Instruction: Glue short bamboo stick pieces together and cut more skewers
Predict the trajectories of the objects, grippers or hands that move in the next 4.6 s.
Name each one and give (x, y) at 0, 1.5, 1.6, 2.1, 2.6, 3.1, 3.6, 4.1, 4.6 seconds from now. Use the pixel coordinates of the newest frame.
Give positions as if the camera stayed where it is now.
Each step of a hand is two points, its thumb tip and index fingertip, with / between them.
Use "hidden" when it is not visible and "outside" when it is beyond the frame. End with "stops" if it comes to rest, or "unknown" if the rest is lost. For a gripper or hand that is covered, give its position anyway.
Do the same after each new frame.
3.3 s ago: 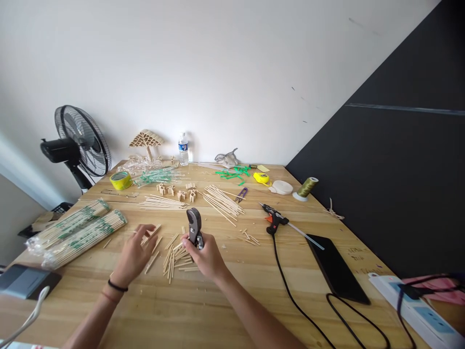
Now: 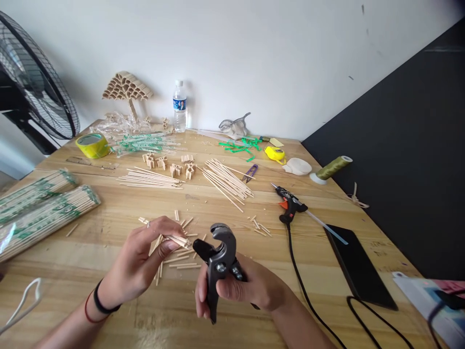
grey metal cutter with black handles: (220, 267) (226, 243) (222, 245) (239, 232) (237, 235) (246, 226) (252, 241) (226, 257) (234, 238)
small bunch of bamboo sticks: (176, 240) (197, 246) (197, 247) (201, 255) (201, 267) (191, 253) (195, 243) stops
left hand: (176, 240)/(184, 241) (192, 250)/(206, 244) (193, 250)/(206, 245) (197, 260)/(209, 250) (197, 267)/(208, 264) (188, 255)/(198, 253) (190, 250)/(198, 244) (191, 242)/(199, 240) (190, 244)/(198, 242)
right hand: (221, 289)/(205, 304) (212, 249)/(214, 255) (212, 252)/(213, 253) (214, 252)/(217, 257) (222, 257)/(221, 265) (224, 241)/(223, 254) (213, 243)/(206, 241) (215, 248)/(213, 248) (209, 252)/(215, 256)

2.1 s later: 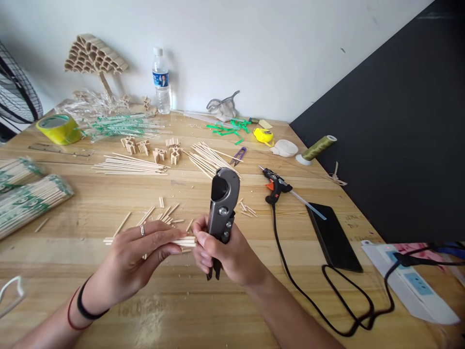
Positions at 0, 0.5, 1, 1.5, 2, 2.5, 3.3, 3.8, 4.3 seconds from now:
grey metal cutter with black handles: (222, 215) (218, 218) (229, 208) (235, 222) (209, 241) (217, 221) (225, 220) (225, 216) (227, 224)
small bunch of bamboo sticks: (182, 241) (180, 253) (170, 241) (175, 229) (177, 226) (176, 229) (180, 233) (182, 240) (175, 234)
left hand: (178, 246)/(190, 236) (177, 254)/(188, 250) (168, 242)/(178, 239) (171, 237)/(179, 230) (172, 229)/(181, 226) (171, 231)/(179, 228) (172, 237)/(186, 232) (173, 240)/(188, 240) (172, 237)/(185, 232)
right hand: (194, 237)/(200, 241) (201, 242)/(203, 250) (204, 225)/(205, 239) (194, 228)/(187, 226) (198, 233)/(195, 233) (191, 238)/(197, 240) (195, 227)/(197, 243) (195, 223)/(200, 243) (189, 234)/(186, 237)

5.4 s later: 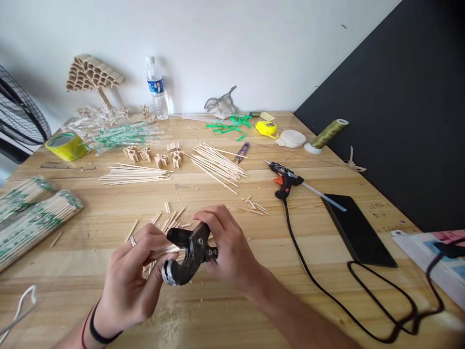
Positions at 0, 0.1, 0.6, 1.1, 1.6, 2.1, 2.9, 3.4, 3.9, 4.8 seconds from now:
grey metal cutter with black handles: (192, 252) (192, 250) (192, 246) (191, 243) (211, 217) (220, 219) (226, 220) (231, 214) (242, 198) (235, 203)
small bunch of bamboo sticks: (169, 250) (170, 250) (173, 247) (175, 244) (172, 236) (180, 244) (182, 246) (181, 240) (192, 223) (187, 228)
left hand: (167, 252)/(174, 256) (165, 252)/(176, 253) (159, 249)/(176, 248) (167, 248)/(175, 252) (170, 241)/(176, 239) (177, 246)/(191, 242) (177, 247)/(191, 246) (179, 242)/(191, 232) (182, 237)/(184, 235) (175, 236)/(178, 245)
right hand: (206, 245)/(191, 225) (206, 243)/(192, 223) (207, 237)/(197, 226) (205, 229)/(202, 233) (212, 224)/(223, 239) (193, 240)/(188, 239) (196, 245)/(192, 239) (199, 233)/(197, 234) (213, 210)/(213, 209) (209, 220)/(205, 216)

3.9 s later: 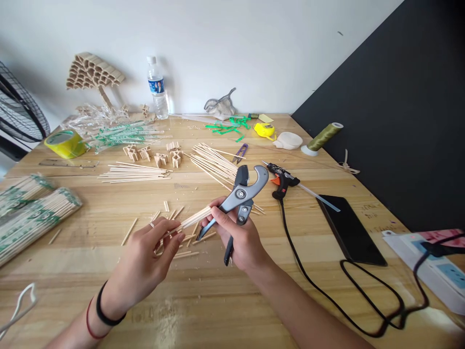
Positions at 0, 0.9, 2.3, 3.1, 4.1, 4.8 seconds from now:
grey metal cutter with black handles: (240, 197) (232, 202) stops
left hand: (181, 234)/(183, 232) (174, 234)/(177, 243) (173, 232)/(179, 237) (177, 233)/(180, 241) stops
right hand: (211, 208)/(211, 207) (208, 217)/(203, 214) (209, 219)/(203, 216) (208, 216)/(204, 216) (209, 219)/(203, 217) (208, 222)/(202, 215)

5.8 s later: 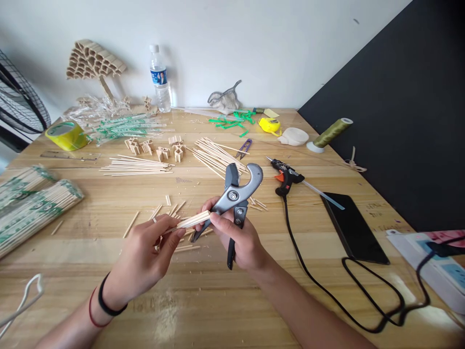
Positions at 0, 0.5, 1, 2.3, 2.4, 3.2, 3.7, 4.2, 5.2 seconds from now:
grey metal cutter with black handles: (233, 198) (232, 198) (231, 199) (227, 201) (226, 202) (226, 201) (226, 202) (226, 202) (221, 204)
left hand: (182, 228)/(182, 239) (182, 229)/(182, 242) (184, 229)/(183, 240) (186, 231)/(182, 246) (186, 231)/(180, 247) (185, 232)/(181, 247) (186, 231)/(181, 246) (186, 231)/(180, 247) (186, 232)/(176, 250)
right hand: (212, 213)/(205, 212) (212, 216)/(204, 213) (211, 215)/(203, 212) (209, 214)/(201, 216) stops

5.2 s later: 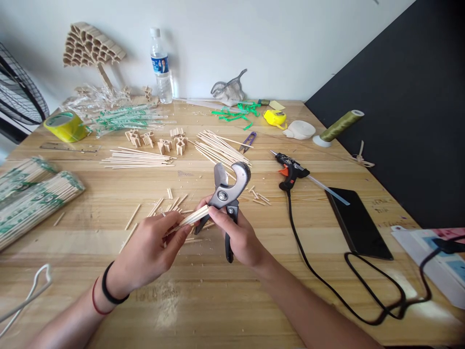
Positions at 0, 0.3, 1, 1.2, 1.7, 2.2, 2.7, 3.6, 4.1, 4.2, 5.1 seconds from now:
right hand: (210, 206)/(200, 211) (201, 212)/(197, 219) stops

